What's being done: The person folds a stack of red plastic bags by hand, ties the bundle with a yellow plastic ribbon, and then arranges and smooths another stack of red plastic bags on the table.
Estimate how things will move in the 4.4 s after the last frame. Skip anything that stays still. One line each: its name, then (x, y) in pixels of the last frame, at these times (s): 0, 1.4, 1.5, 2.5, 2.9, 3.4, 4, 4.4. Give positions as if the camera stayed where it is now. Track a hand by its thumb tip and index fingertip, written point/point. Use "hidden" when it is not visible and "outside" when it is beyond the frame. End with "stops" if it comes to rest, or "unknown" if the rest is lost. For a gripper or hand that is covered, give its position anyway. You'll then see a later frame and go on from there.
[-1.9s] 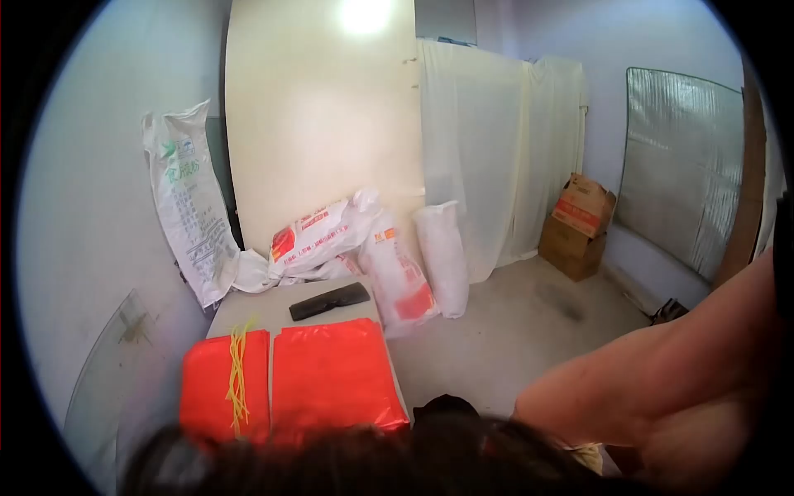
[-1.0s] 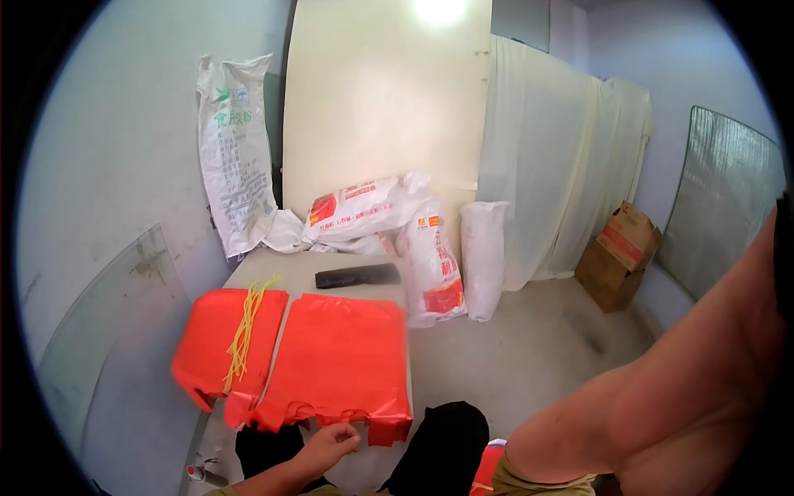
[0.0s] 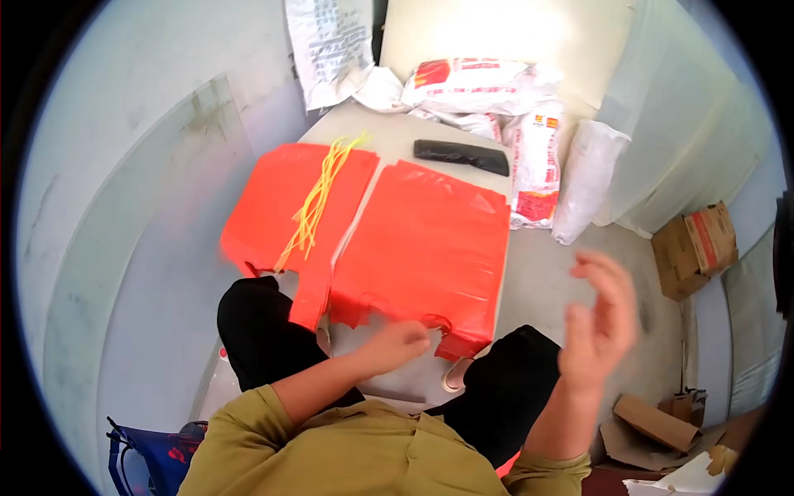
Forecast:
left hand: (426, 345)/(425, 343) (343, 329)/(344, 332) (349, 351)/(352, 350) (376, 347)/(372, 346) (379, 351)/(376, 350) (382, 359)/(379, 359) (391, 362)/(387, 362) (402, 383)/(399, 383)
right hand: (540, 295)/(553, 266) (464, 289)/(468, 273) (471, 288)/(475, 271) (556, 308)/(560, 301) (550, 304)/(554, 297) (547, 307)/(549, 298) (546, 304)/(547, 299) (553, 313)/(555, 308)

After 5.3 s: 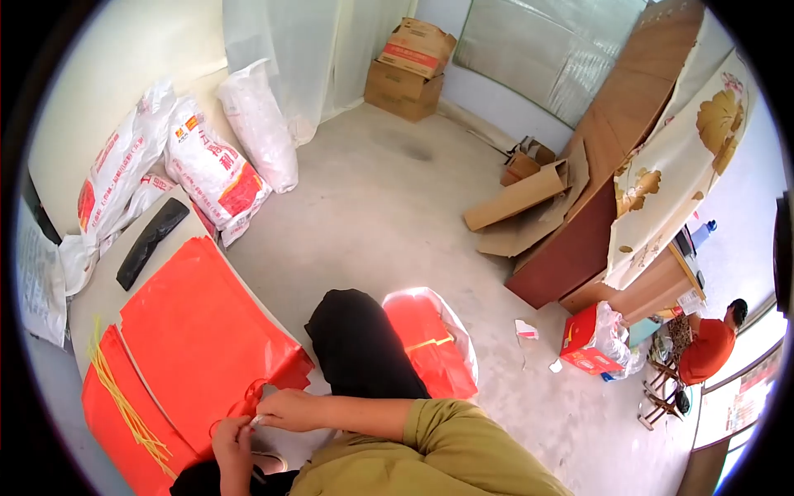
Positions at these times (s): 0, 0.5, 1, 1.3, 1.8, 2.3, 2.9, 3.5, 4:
white plastic ribbon: (257, 422) (249, 411) (115, 386) (119, 390) (133, 402) (120, 416) (126, 421) (126, 414) (126, 414)
bunch of yellow plastic ribbons: (122, 403) (122, 403) (122, 403) (122, 403) (119, 398) (119, 424) (115, 429) (121, 432) (121, 432)
left hand: (246, 429)/(248, 425) (218, 436)/(217, 439) (119, 410)/(117, 403) (129, 418)/(123, 410) (137, 414)/(120, 412) (131, 439)/(132, 441) (139, 435)/(123, 428) (189, 418)/(169, 391) (187, 417)/(166, 391)
right hand: (263, 424)/(267, 420) (287, 376)/(293, 373) (190, 303)/(179, 291) (217, 345)/(211, 343) (230, 328)/(225, 327) (252, 309)/(247, 310) (256, 321)/(252, 314) (233, 380)/(216, 365) (251, 403)/(225, 397)

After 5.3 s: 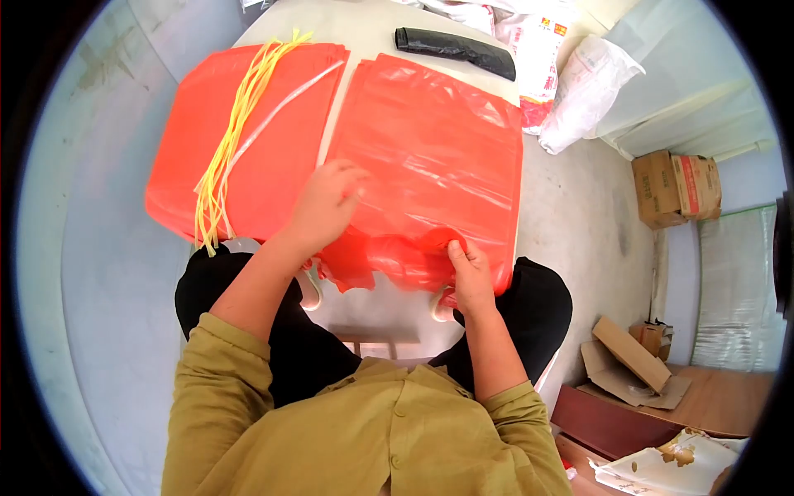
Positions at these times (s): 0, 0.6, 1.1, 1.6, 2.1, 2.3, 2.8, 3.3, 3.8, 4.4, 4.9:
left hand: (360, 194)/(363, 178) (338, 199)/(331, 169) (328, 240)/(331, 193) (320, 243)/(335, 217) (324, 219)/(327, 225) (332, 221)/(330, 232) (343, 228)/(338, 235) (346, 221)/(331, 221) (353, 222)/(331, 215) (394, 276)/(415, 250) (391, 278)/(412, 254)
right hand: (450, 242)/(438, 236) (458, 239)/(443, 232) (417, 277)/(412, 268) (337, 298)/(338, 261) (346, 289)/(331, 264) (376, 287)/(368, 252) (404, 250)/(403, 244) (424, 248)/(437, 218) (421, 250)/(422, 229) (418, 250)/(420, 231) (493, 248)/(498, 236)

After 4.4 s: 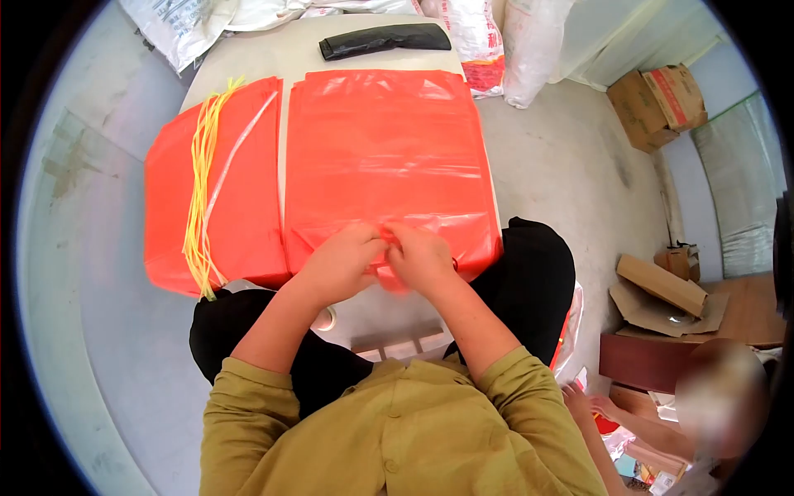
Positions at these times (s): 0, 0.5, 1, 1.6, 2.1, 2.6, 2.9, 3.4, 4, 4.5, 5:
stack of red plastic bags: (387, 167) (386, 170) (386, 169) (384, 169) (379, 169) (376, 165) (376, 163) (378, 163) (378, 163) (376, 161) (374, 156)
left hand: (374, 276)/(385, 246) (374, 279)/(385, 251) (375, 278)/(387, 249) (381, 263)/(385, 252) (374, 267)/(381, 257) (370, 270)/(378, 258) (370, 270)/(377, 261) (380, 267)/(383, 258) (386, 242)/(374, 240) (379, 250)/(387, 226) (364, 247)/(380, 223)
right hand: (392, 245)/(390, 226) (469, 220)/(471, 206) (488, 221)/(491, 207) (483, 249)/(483, 218) (465, 246)/(458, 237) (418, 222)/(415, 205) (401, 224)/(402, 211) (401, 230)/(400, 214) (417, 243)/(412, 235) (415, 255)/(404, 232) (417, 243)/(401, 221)

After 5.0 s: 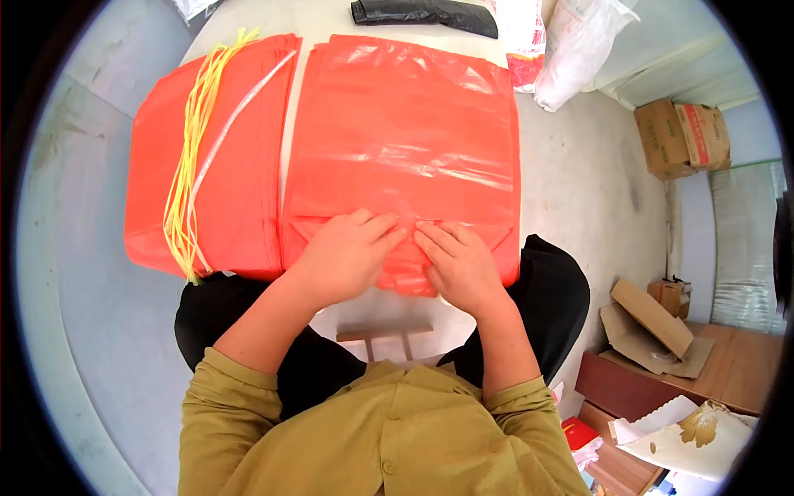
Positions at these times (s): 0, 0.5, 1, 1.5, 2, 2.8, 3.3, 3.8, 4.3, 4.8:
stack of red plastic bags: (402, 151) (401, 158) (403, 144) (406, 146) (398, 144) (408, 154) (412, 143) (416, 142) (409, 136) (405, 146)
left hand: (374, 257)/(397, 232) (328, 241)/(324, 227) (325, 210)/(316, 205) (323, 206)/(312, 203) (306, 247)/(312, 214) (296, 210)/(301, 214) (306, 169)/(299, 162) (321, 190)/(315, 164) (338, 229)/(357, 181) (323, 233)/(340, 208)
right hand: (434, 261)/(422, 234) (445, 252)/(443, 243) (442, 203)/(448, 199) (481, 220)/(487, 214) (485, 257)/(483, 220) (528, 230)/(528, 226) (512, 192)/(506, 185) (503, 202)/(507, 183) (466, 233)/(463, 184) (493, 233)/(477, 210)

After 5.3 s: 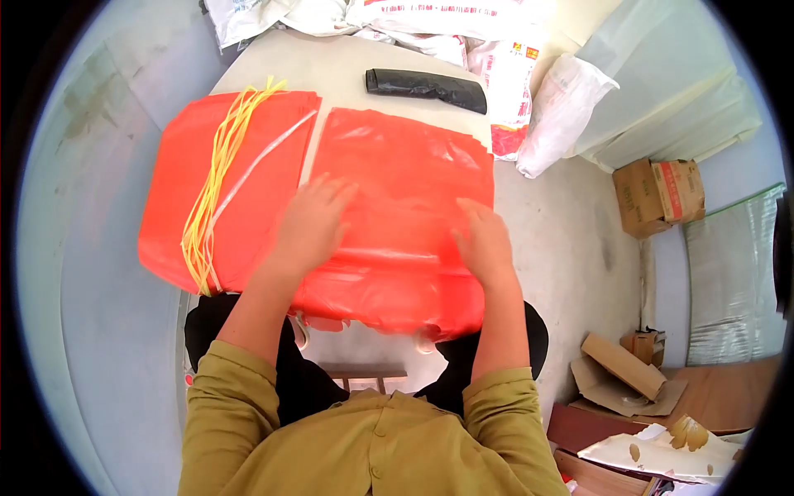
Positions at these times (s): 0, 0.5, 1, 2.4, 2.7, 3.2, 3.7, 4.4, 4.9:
stack of red plastic bags: (397, 217) (401, 234) (433, 220) (387, 222) (386, 228) (387, 238) (390, 239) (388, 247) (376, 251)
bunch of yellow plastic ribbons: (212, 182) (212, 182) (212, 182) (212, 182) (212, 182) (212, 182) (206, 196) (162, 199) (162, 199)
single yellow plastic ribbon: hidden hidden hidden hidden hidden hidden hidden (218, 216) (320, 198)
left hand: (347, 228)/(354, 195) (353, 247)/(375, 222) (364, 263)/(376, 243) (388, 285)/(397, 248) (390, 285)/(396, 249) (245, 194)/(245, 187) (188, 223)/(186, 225) (212, 194)/(215, 196) (356, 242)/(362, 235)
right hand: (449, 242)/(455, 210) (448, 264)/(437, 231) (503, 218)/(526, 188) (397, 221)/(421, 192) (401, 224)/(426, 192) (396, 228)/(425, 197) (397, 225)/(413, 213) (402, 226)/(401, 218) (396, 226)/(383, 222)

